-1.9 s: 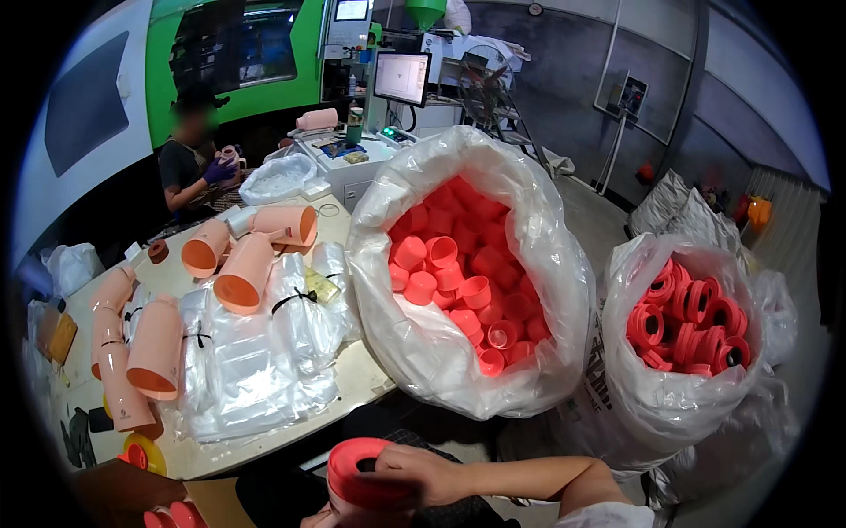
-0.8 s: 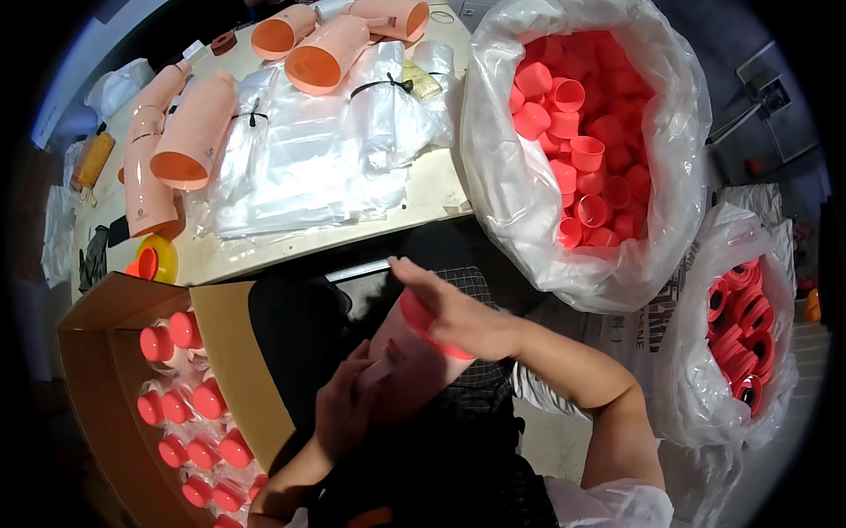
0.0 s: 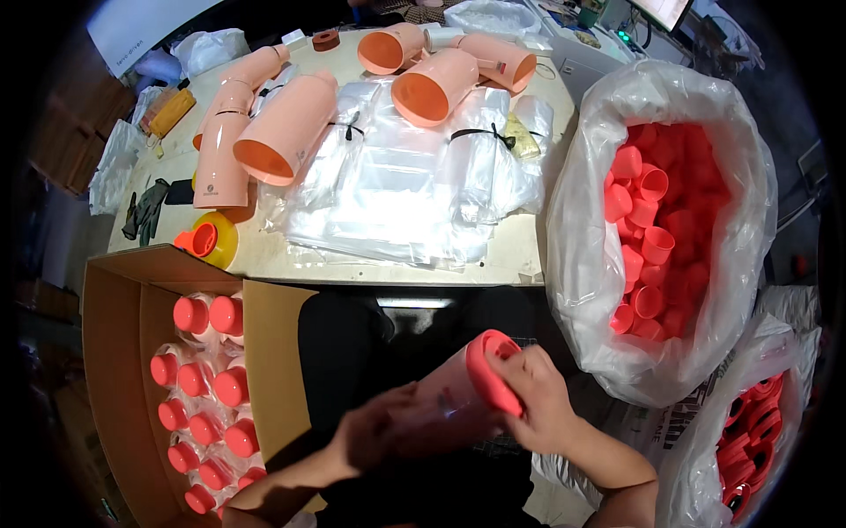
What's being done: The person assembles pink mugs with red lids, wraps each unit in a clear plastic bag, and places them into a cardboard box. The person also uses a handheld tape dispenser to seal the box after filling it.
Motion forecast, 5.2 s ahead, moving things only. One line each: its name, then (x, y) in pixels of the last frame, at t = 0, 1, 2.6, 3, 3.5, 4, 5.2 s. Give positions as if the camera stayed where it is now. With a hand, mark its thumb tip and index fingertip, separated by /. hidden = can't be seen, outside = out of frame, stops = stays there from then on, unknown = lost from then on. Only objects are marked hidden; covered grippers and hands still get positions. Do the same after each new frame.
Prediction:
pink flask with red base and cap: (449, 399) (458, 390) (454, 402) (373, 362) (158, 386) (161, 328) (239, 322)
clear plastic bag: hidden (395, 217) (503, 310) (359, 343) (131, 391) (154, 318) hidden
left hand: (405, 432)/(401, 387) (396, 210)/(401, 222) (456, 333)/(448, 299) (361, 430)/(342, 410) (190, 398)/(191, 384) (172, 373)/(173, 365) (243, 333)/(216, 312)
right hand: (496, 404)/(489, 364) (458, 286)/(460, 287) (569, 340)/(557, 317) (411, 438)/(412, 396) (221, 462)/(172, 394) (271, 451)/(249, 427) (358, 372)/(361, 352)

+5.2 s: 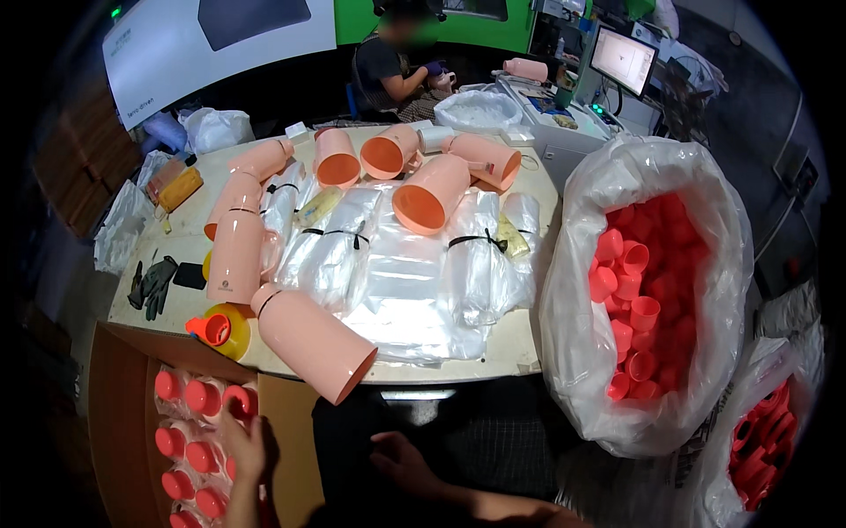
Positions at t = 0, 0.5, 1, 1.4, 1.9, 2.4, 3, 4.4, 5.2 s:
pink flask with red base and cap: (239, 409) (235, 406) (228, 407) (201, 391) (201, 391) (201, 391) (201, 391) hidden hidden
pink jug shell: (315, 343) (308, 344) (498, 222) (514, 240) stops
cardboard box of flasks: (198, 436) (198, 436) (198, 436) (198, 436) (211, 484) (202, 501) outside outside outside
left hand: (251, 423)/(223, 401) (274, 436)/(248, 412) (274, 437)/(251, 416) (312, 483)/(310, 471) outside (205, 421)/(189, 395) outside outside outside
right hand: (369, 462)/(370, 444) (317, 387)/(319, 384) (499, 270)/(485, 266) (457, 346)/(455, 326) (460, 424)/(456, 416) (428, 453)/(425, 450) (308, 401)/(299, 397) outside outside

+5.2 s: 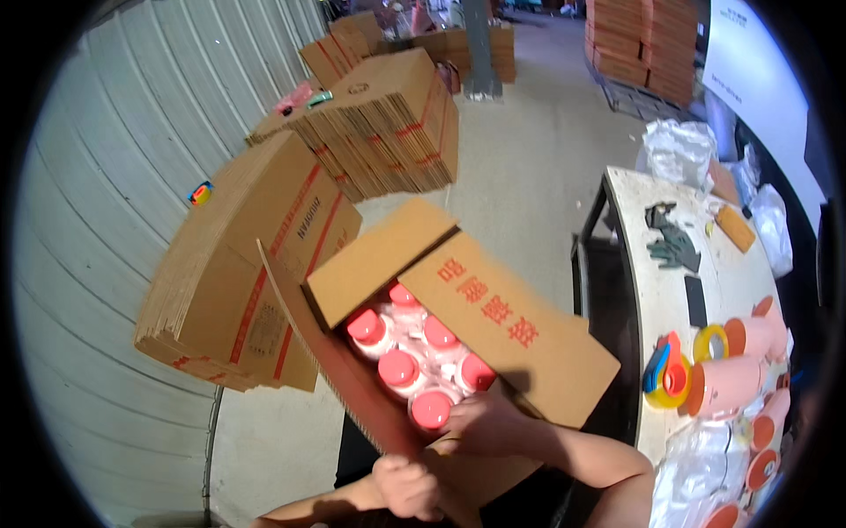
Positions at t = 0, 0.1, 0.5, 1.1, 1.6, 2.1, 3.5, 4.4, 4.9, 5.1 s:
cardboard box of flasks: (430, 350) (437, 354) (484, 368) (456, 371) (440, 343) (472, 312) (544, 149) stops
green wipes packet: (320, 98) (320, 98) (320, 98) (320, 98) (320, 98) (320, 98) (320, 98) (294, 110) (285, 95) (285, 95)
beaded headband: (357, 88) (357, 88) (357, 88) (357, 88) (357, 88) (357, 88) (357, 88) (348, 104) (290, 99) (283, 109)
empty cardboard box: (271, 271) (271, 271) (271, 271) (271, 271) (271, 271) (271, 271) (271, 271) (271, 271) (271, 271) (290, 263)
left hand: (442, 505)/(431, 490) (454, 488)/(436, 481) (484, 434)/(479, 421) (544, 441)/(544, 426) (393, 327)/(369, 298) (394, 218)/(376, 229) (311, 198)/(317, 203) (290, 108)/(291, 109) (267, 131)/(263, 136) (271, 176)/(260, 182)
right hand: (450, 448)/(458, 436) (473, 462)/(483, 454) (519, 484)/(542, 478) (502, 509)/(526, 508) (469, 443)/(484, 412) (538, 342)/(526, 337) (364, 212)/(363, 216) (347, 109)/(346, 105) (293, 92)/(292, 88) (303, 118)/(301, 116)

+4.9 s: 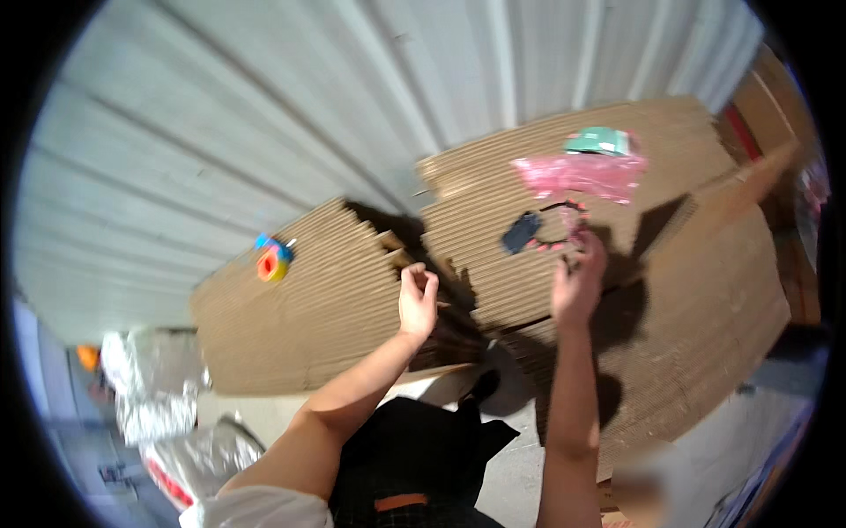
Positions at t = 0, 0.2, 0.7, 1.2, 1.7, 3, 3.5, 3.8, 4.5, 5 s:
beaded headband: (559, 226) (527, 227) (527, 227) (527, 227) hidden hidden hidden hidden hidden hidden
empty cardboard box: (344, 388) (322, 395) (294, 410) (325, 450) outside outside outside outside outside outside
left hand: (430, 278)/(421, 274) (357, 386)/(341, 374) (285, 431)/(283, 420) (268, 424)/(269, 417) (252, 506)/(253, 527) outside outside outside outside outside
right hand: (564, 257)/(576, 238) (496, 349)/(504, 333) (338, 406)/(357, 407) (329, 449)/(343, 447) outside outside outside outside outside outside

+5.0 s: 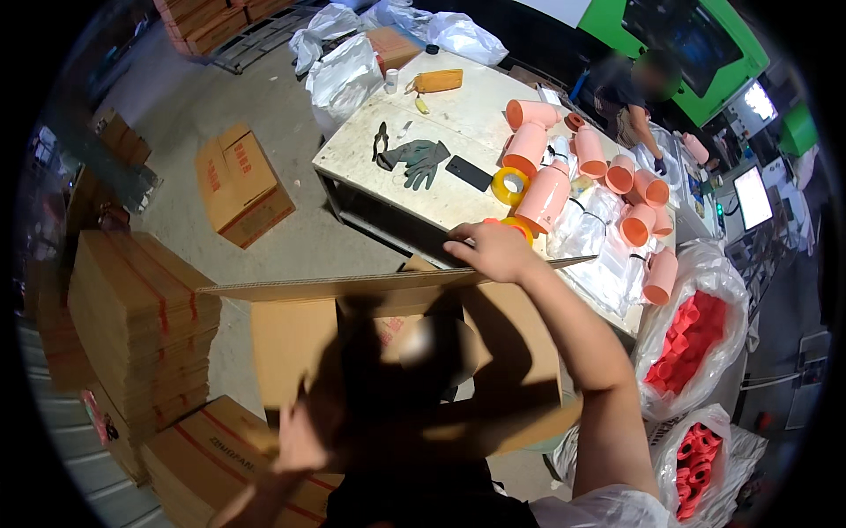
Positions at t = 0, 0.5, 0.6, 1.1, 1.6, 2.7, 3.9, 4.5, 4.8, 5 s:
empty cardboard box: (403, 370) (416, 376) (415, 379) (417, 374) (397, 373) (390, 377) (390, 377) (417, 379) (421, 372) (423, 375)
blue and orange tape dispenser: (513, 228) (513, 228) (511, 236) (507, 225) (432, 391) (432, 402) (347, 400) (373, 413) (608, 349) (571, 349)
left hand: (350, 445)/(343, 428) (380, 421)/(347, 390) (379, 430)/(345, 404) (386, 421)/(356, 390) (387, 397)/(374, 384) (339, 374)/(329, 375) (262, 384)/(264, 388) (266, 370)/(257, 372) (255, 370)/(245, 374) (249, 371)/(238, 381)
right hand: (456, 247)/(467, 243) (504, 280)/(508, 267) (508, 256)/(519, 243) (521, 235)/(520, 236) (441, 390)/(444, 382) (442, 407)/(450, 390) (359, 413)/(349, 383) (395, 439)/(360, 402) (617, 372)/(596, 338) (565, 368)/(551, 345)

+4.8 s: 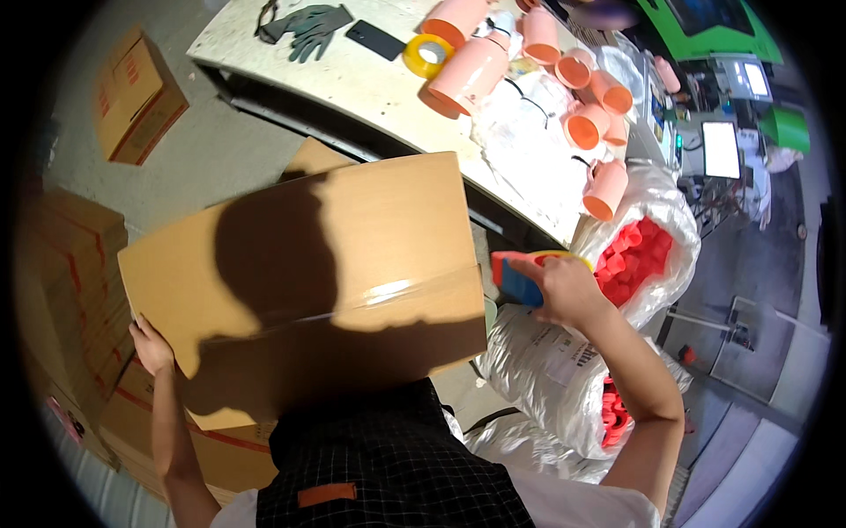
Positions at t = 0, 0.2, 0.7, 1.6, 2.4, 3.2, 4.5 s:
empty cardboard box: (304, 284) (308, 286) (300, 308) (269, 321) (309, 250) (353, 170) (353, 170)
blue and orange tape dispenser: (531, 276) (486, 258) (452, 136) stops
left hand: (140, 315)/(136, 319) (136, 318)/(133, 329) (147, 353)/(144, 365) (220, 476)/(228, 456) (343, 299)/(317, 275) (556, 166)/(549, 173) (548, 98)/(544, 96)
right hand: (540, 307)/(516, 261) (477, 282)/(461, 251) (446, 158)/(447, 133) (437, 292)/(421, 280) (419, 259)/(419, 248) (579, 218)/(572, 218) (596, 122)/(587, 123)

